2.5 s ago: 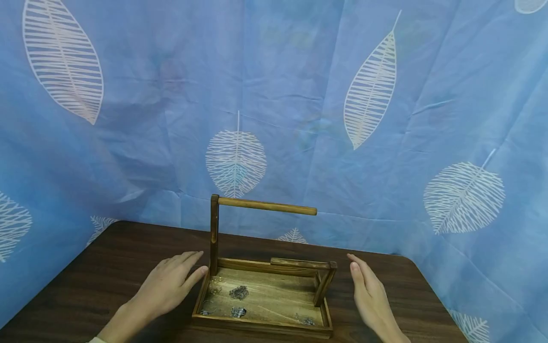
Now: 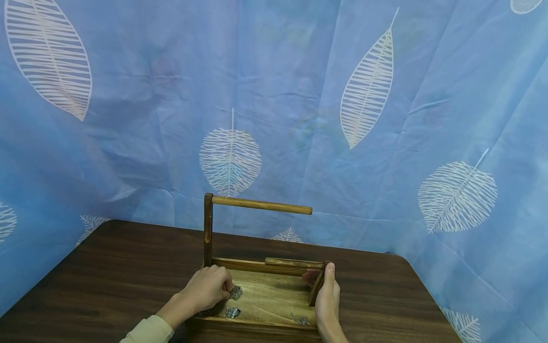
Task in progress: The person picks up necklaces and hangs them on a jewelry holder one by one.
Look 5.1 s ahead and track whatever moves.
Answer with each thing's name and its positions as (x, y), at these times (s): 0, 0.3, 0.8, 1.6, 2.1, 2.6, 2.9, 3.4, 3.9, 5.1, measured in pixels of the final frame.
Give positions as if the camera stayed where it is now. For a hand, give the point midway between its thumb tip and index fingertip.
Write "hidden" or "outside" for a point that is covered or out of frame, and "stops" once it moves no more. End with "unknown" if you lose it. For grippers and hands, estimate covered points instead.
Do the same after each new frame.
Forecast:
silver chain necklace with pendant: (235, 293) (236, 293) (237, 291) (238, 285) (243, 275) (246, 263) (247, 255) (242, 246) (243, 240) (277, 239)
left hand: (237, 295) (236, 295) (243, 285) (247, 259) (253, 242) (256, 218) (257, 206) (259, 193) (262, 189) (298, 196)

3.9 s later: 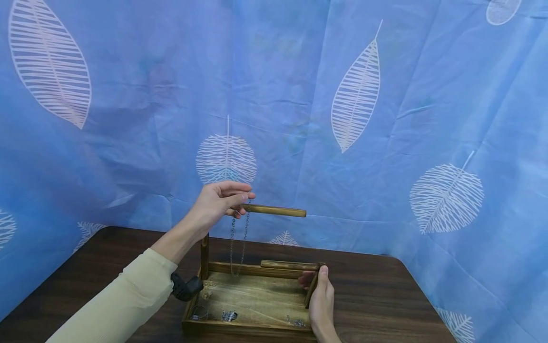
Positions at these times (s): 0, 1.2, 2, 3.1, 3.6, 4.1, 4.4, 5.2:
silver chain necklace with pendant: (239, 242) (271, 240) (296, 237) (285, 234) (265, 231) (239, 231) (226, 231) (215, 239)
left hand: (257, 192) (292, 198) (319, 199) (304, 194) (282, 189) (254, 187) (239, 186) (225, 199)

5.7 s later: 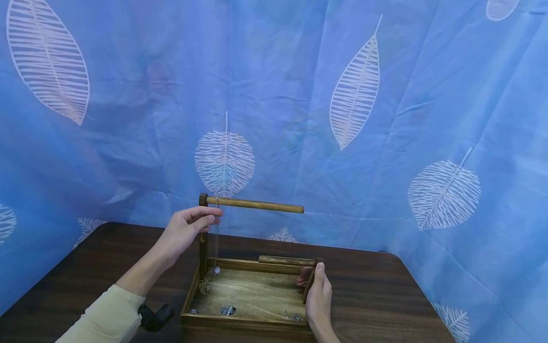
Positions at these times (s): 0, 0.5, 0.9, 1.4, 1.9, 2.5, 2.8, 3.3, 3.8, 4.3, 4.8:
left hand: (225, 214) (222, 218) (219, 227) (220, 257) (216, 281) (213, 289) (214, 293) (212, 290) (212, 292) (214, 291) (219, 271)

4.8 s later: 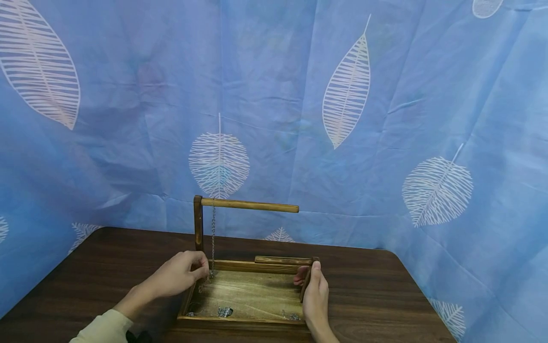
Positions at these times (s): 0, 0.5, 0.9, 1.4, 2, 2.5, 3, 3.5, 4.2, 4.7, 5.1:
gold necklace with round pendant: (206, 282) (209, 267) (206, 264) (209, 256) (211, 252) (214, 249) (217, 249) (226, 246) (247, 241) (263, 239) (275, 238)
left hand: (215, 272) (217, 250) (219, 243) (221, 229) (224, 220) (227, 214) (228, 209) (240, 206) (261, 203) (281, 203) (292, 203)

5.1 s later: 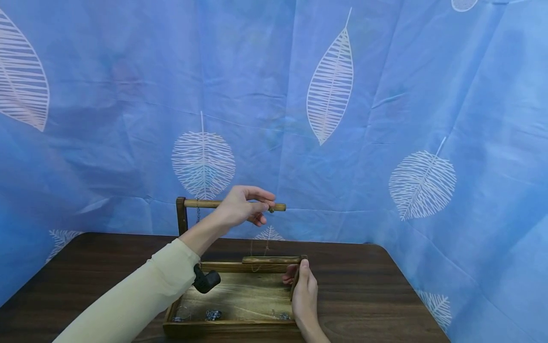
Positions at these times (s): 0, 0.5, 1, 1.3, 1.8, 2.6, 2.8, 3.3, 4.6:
gold necklace with round pendant: (261, 238) (273, 236) (278, 233) (276, 232) (265, 229) (237, 227) (229, 225) (219, 229) (214, 236)
left hand: (278, 202) (291, 202) (297, 200) (294, 197) (279, 195) (249, 189) (241, 188) (230, 192) (227, 226)

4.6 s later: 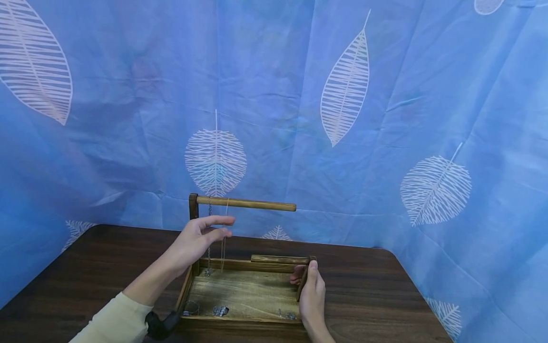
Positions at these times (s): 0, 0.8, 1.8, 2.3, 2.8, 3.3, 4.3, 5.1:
left hand: (238, 224) (232, 234) (224, 254) (216, 296) (206, 314) (204, 313) (202, 311) (203, 309)

